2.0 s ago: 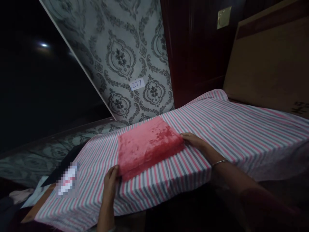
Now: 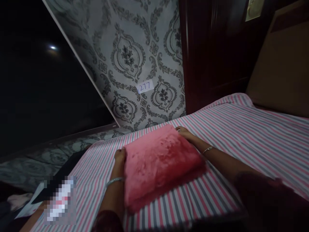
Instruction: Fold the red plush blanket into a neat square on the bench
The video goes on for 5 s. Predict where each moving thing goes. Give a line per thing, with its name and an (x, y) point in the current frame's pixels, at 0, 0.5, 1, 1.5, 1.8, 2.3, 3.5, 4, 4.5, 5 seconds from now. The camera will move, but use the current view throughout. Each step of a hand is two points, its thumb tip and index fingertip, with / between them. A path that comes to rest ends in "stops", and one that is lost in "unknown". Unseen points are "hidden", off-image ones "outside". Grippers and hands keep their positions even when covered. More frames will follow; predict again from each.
left hand: (126, 147)/(125, 151) (130, 194)/(128, 193) (124, 200)/(125, 200) (133, 204)/(129, 208) (132, 205)/(129, 206) (131, 205)/(129, 205) (125, 208)/(126, 208) (126, 208)/(123, 204) (125, 195)/(123, 195) (121, 198)/(118, 191)
right hand: (173, 136)/(174, 133) (198, 162)/(194, 159) (203, 157)/(203, 157) (206, 168)/(212, 169) (204, 167)/(204, 164) (204, 170)/(204, 167) (208, 170)/(205, 169) (203, 159)/(203, 165) (197, 159)/(193, 149) (202, 161)/(198, 151)

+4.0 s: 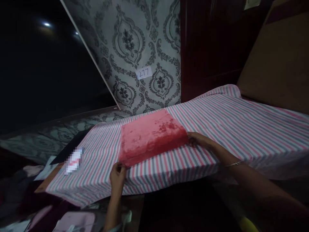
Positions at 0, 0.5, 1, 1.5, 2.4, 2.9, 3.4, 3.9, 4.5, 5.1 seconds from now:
red plush blanket: (151, 135) (151, 135) (152, 136) (152, 138) (154, 139) (155, 142) (158, 144) (154, 140) (152, 137) (150, 137)
left hand: (124, 164)/(122, 163) (123, 152)/(122, 155) (120, 156)/(118, 153) (142, 140)/(135, 133) (141, 125)/(135, 121) (138, 127)/(133, 126) (130, 130)/(127, 132) (129, 127)/(122, 129) (150, 144)/(144, 135) (137, 148)/(133, 140)
right hand: (185, 134)/(185, 139) (180, 132)/(179, 127) (184, 135)/(183, 129) (158, 135)/(157, 126) (150, 120)/(150, 114) (154, 124)/(154, 120) (154, 125)/(154, 122) (154, 121)/(155, 117) (156, 138)/(154, 129) (168, 136)/(165, 129)

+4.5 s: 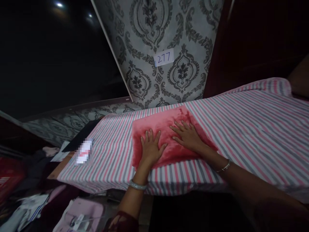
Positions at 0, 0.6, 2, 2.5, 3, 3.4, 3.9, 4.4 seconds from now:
red plush blanket: (168, 136) (166, 136) (158, 136) (165, 136) (167, 136) (168, 137) (167, 136) (165, 136)
left hand: (165, 144)/(159, 132) (151, 148)/(147, 138) (141, 162)/(133, 142) (140, 157)/(136, 146) (138, 158)/(134, 146) (149, 154)/(147, 141) (168, 161)/(166, 146) (180, 165)/(180, 146)
right hand: (173, 137)/(170, 127) (189, 138)/(185, 128) (260, 137)/(261, 124) outside unknown

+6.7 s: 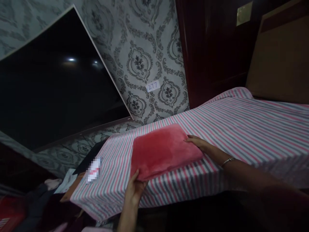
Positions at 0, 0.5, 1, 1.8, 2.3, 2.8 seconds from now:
left hand: (138, 167)/(136, 161) (133, 151)/(135, 152) unknown
right hand: (183, 139)/(181, 135) (181, 132)/(181, 133) (175, 128)/(178, 125) (160, 133)/(160, 129) (161, 136)/(162, 131) (161, 136)/(162, 131)

